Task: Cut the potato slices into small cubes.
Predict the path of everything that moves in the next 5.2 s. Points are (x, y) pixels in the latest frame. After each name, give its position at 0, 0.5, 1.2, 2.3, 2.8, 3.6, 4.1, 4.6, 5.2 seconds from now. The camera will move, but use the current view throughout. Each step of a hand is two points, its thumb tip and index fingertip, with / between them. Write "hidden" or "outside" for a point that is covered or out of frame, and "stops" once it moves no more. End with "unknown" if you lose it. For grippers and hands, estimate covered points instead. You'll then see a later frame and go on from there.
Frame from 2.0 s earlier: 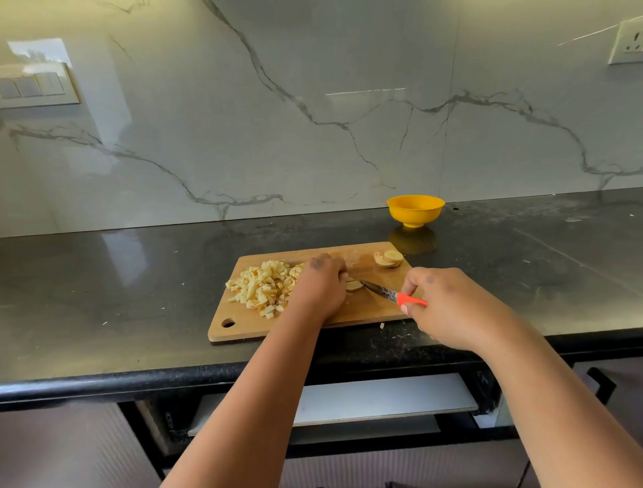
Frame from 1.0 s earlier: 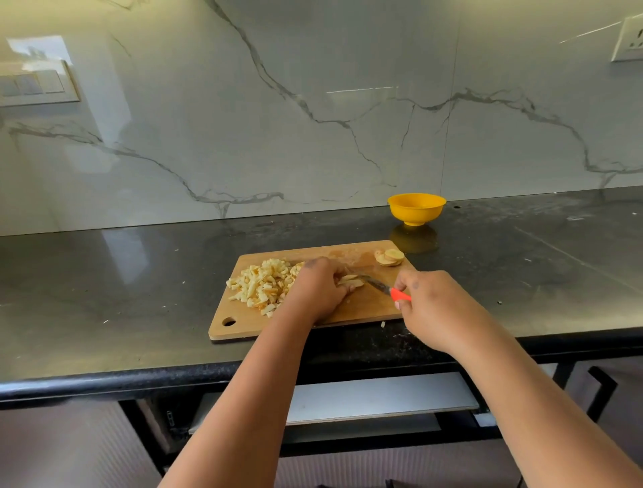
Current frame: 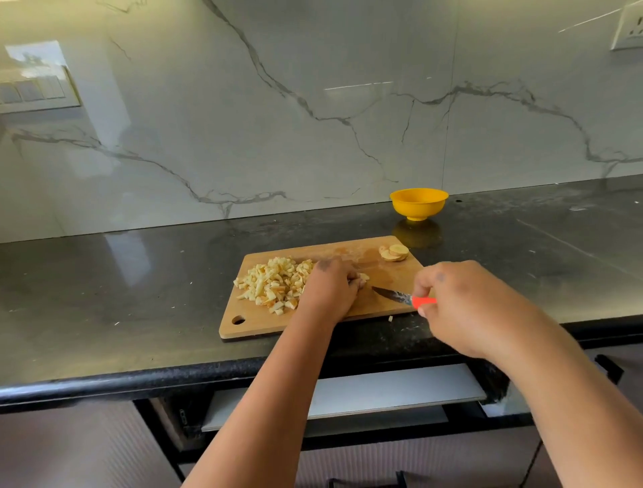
small knife with red handle: (411, 301) (378, 290) (382, 291) (388, 256) (395, 253) (428, 235) (433, 235) (404, 266) (384, 283)
potato slice: (361, 280) (360, 277) (358, 278) (366, 279) (320, 283) hidden hidden hidden hidden
potato slice: (392, 254) (392, 254) (392, 254) (392, 254) (392, 254) (392, 254) (401, 251) (370, 276) (369, 277)
left hand: (362, 275)/(358, 277) (340, 287)/(351, 296) (339, 279)/(351, 283) (368, 268)/(364, 270) (313, 251)/(328, 250) (377, 252)/(367, 247) (409, 257)/(409, 241) (380, 283)/(369, 268) (354, 280)/(370, 274)
right hand: (423, 306)/(414, 301) (392, 301)/(381, 295) (389, 294)/(388, 293) (395, 264)/(396, 261) (400, 259)/(402, 258) (433, 240)/(435, 238) (436, 238)/(438, 236) (411, 269)/(410, 262) (401, 293)/(391, 290)

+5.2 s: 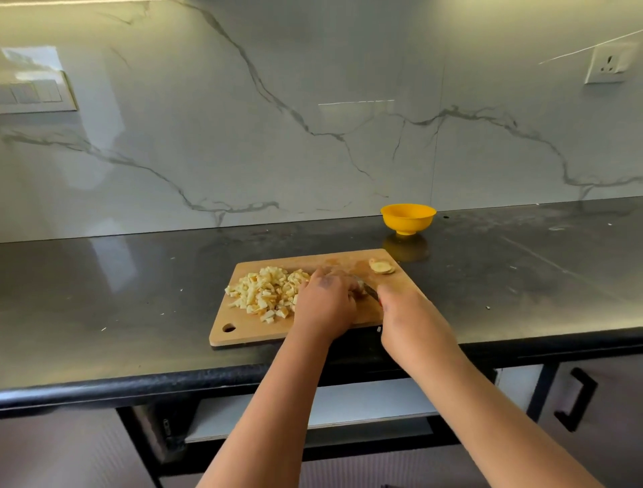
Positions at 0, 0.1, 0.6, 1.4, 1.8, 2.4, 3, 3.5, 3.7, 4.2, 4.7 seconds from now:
small knife with red handle: (374, 294) (381, 301) (391, 292) (397, 293) (363, 298) (421, 281) (419, 278) (419, 279) (419, 281) (401, 298) (391, 291)
potato slice: (359, 288) (359, 289) (364, 291) (362, 291) (359, 287) (374, 302) (371, 286) (372, 288) (367, 288) (354, 290) (355, 288)
left hand: (344, 291)/(360, 285) (345, 292)/(361, 286) (341, 288)/(354, 285) (339, 283)/(350, 278) (338, 292)/(354, 291) (384, 300)/(376, 291) (369, 277)/(359, 287) (384, 290)/(372, 280) (376, 291)/(374, 283) (361, 292)/(343, 286) (367, 289)/(356, 272)
right hand: (390, 304)/(380, 301) (394, 313)/(385, 308) (399, 298)/(398, 295) (408, 302)/(403, 292) (382, 312)/(368, 299) (427, 279)/(426, 280) (424, 277)/(424, 276) (423, 278)/(424, 277) (425, 280)/(425, 279) (409, 301)/(409, 299) (399, 299)/(395, 288)

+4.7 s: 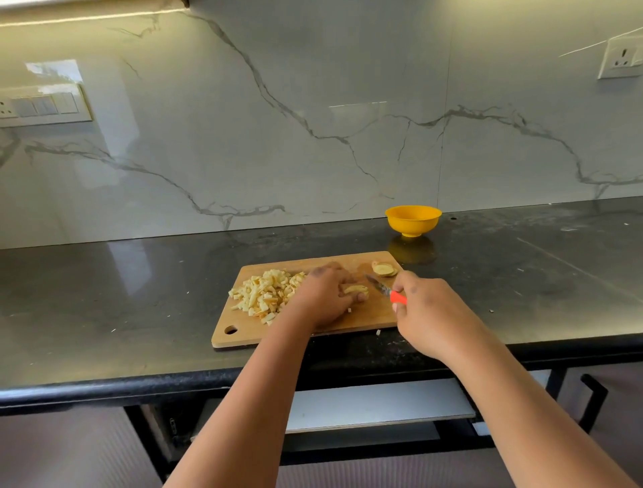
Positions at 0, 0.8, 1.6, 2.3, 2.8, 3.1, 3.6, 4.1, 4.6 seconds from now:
small knife with red handle: (390, 294) (379, 303) (370, 304) (373, 300) (372, 308) (409, 294) (387, 263) (386, 268) (393, 265)
potato slice: (355, 291) (352, 293) (360, 295) (354, 294) (359, 293) (359, 293) (344, 293) (330, 292) (322, 296)
left hand: (366, 292)/(357, 275) (359, 293)/(357, 290) (350, 294)/(352, 299) (349, 290)/(345, 282) (334, 294)/(344, 299) (338, 291)/(343, 291) (379, 288)/(373, 290) (332, 278)/(333, 279) (306, 264)/(322, 257)
right hand: (397, 302)/(394, 291) (388, 312)/(384, 303) (379, 313)/(374, 307) (384, 308)/(380, 303) (382, 317)/(374, 313) (419, 296)/(417, 300) (396, 277)/(392, 263) (393, 279)/(397, 252) (400, 274)/(409, 250)

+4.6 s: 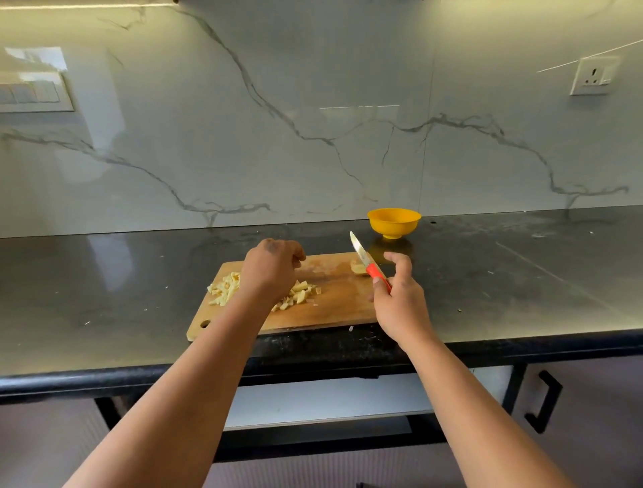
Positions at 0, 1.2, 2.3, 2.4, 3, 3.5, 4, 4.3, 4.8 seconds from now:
small knife with red handle: (369, 265) (369, 278) (346, 304) (354, 309) (348, 311) (372, 283) (379, 293) (364, 302) (370, 310)
potato slice: (359, 268) (332, 282) (327, 286) (328, 288) (327, 287) (328, 288) (330, 288) (333, 290) (335, 290)
left hand: (285, 262)/(301, 255) (350, 285)/(333, 272) (313, 292)/(334, 286) (311, 294)/(332, 286) (311, 296)/(313, 272) (349, 286)/(341, 284) (327, 282)/(329, 267) (338, 289)/(335, 280) (339, 290)/(332, 290)
right hand: (375, 274)/(385, 251) (382, 285)/(370, 274) (369, 323)/(349, 306) (371, 321)/(349, 301) (365, 328)/(344, 305) (380, 283)/(370, 268) (390, 296)/(377, 274) (372, 305)/(362, 280) (389, 319)/(365, 285)

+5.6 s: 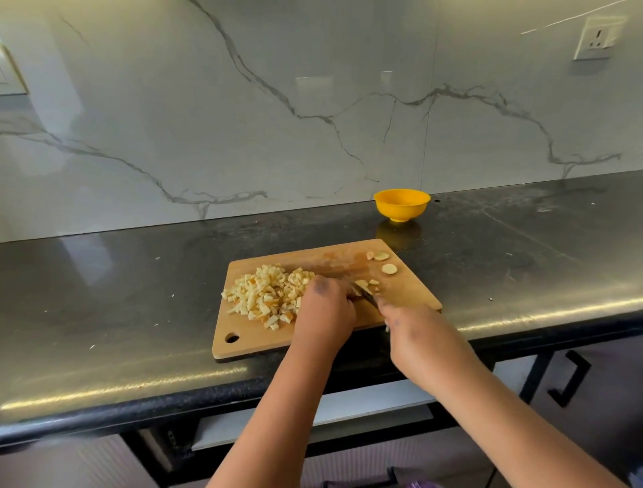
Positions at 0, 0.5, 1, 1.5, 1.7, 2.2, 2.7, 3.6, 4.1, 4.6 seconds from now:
small knife with red handle: (374, 302) (409, 287) (381, 303) (395, 249) (400, 248) (412, 244) (422, 241) (406, 281) (414, 287) (391, 298)
potato slice: (366, 286) (363, 287) (365, 291) (371, 289) (356, 289) (317, 289) hidden hidden hidden hidden
small round potato slice: (389, 269) (389, 269) (389, 269) (389, 269) (389, 269) (389, 269) (378, 270) (357, 272) (361, 284) (360, 288)
left hand: (336, 299)/(349, 299) (356, 292)/(352, 286) (345, 304)/(346, 297) (383, 293)/(382, 275) (368, 282)/(364, 286) (323, 262)/(326, 263) (392, 266)/(391, 262) (361, 269)/(360, 266) (361, 276)/(362, 269) (348, 285)/(359, 282)
right hand: (398, 322)/(371, 281) (426, 288)/(402, 272) (394, 311)/(373, 287) (405, 255)/(397, 235) (409, 255)/(403, 235) (420, 253)/(417, 234) (420, 260)/(415, 257) (416, 283)/(411, 290) (424, 292)/(417, 296) (402, 303)/(401, 300)

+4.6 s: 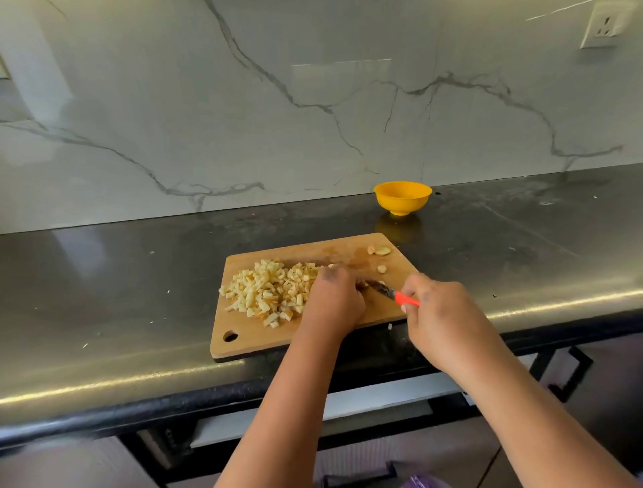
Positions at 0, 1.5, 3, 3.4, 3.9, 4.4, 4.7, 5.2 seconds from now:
small knife with red handle: (395, 296) (416, 278) (401, 296) (430, 289) (394, 297) (430, 298) (405, 295) (426, 309)
small round potato slice: (362, 285) (374, 286) (379, 274) (377, 280) (379, 274) (374, 277) stops
left hand: (350, 282)/(360, 278) (358, 283)/(359, 279) (373, 277)/(373, 274) (371, 280)/(366, 269) (358, 277)/(354, 258) (362, 280)/(348, 255) (357, 278)/(346, 253) (351, 276)/(351, 262)
right hand: (407, 300)/(405, 298) (421, 280)/(420, 280) (418, 302)/(409, 306) (440, 293)/(437, 291) (413, 304)/(403, 306) (436, 296)/(433, 302) (417, 298)/(410, 299) (433, 311)/(427, 312)

